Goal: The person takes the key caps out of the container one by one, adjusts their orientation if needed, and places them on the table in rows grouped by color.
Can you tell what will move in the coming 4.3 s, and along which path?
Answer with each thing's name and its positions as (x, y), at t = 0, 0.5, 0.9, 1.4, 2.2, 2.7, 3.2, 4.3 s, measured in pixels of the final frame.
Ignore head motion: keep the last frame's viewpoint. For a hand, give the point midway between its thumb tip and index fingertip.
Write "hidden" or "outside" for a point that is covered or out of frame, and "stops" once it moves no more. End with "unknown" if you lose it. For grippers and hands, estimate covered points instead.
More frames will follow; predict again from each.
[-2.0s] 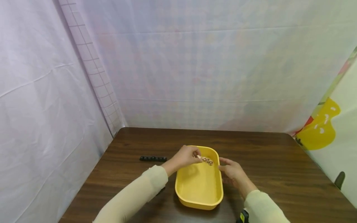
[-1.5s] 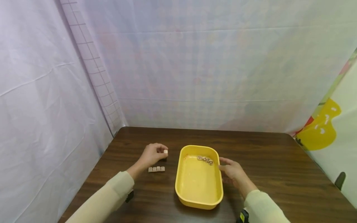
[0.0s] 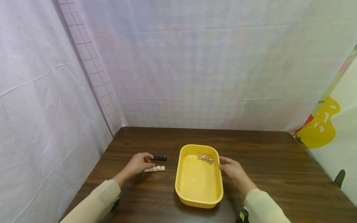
light pink key cap: (200, 157) (200, 157) (200, 157) (200, 158) (197, 153) (165, 152) (140, 167) (142, 171)
left hand: (160, 160) (195, 153) (206, 154) (202, 161) (203, 152) (172, 152) (147, 167) (153, 158)

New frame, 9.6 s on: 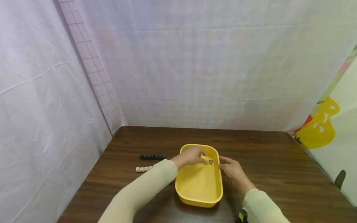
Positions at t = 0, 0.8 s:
left hand: (210, 157) (209, 166)

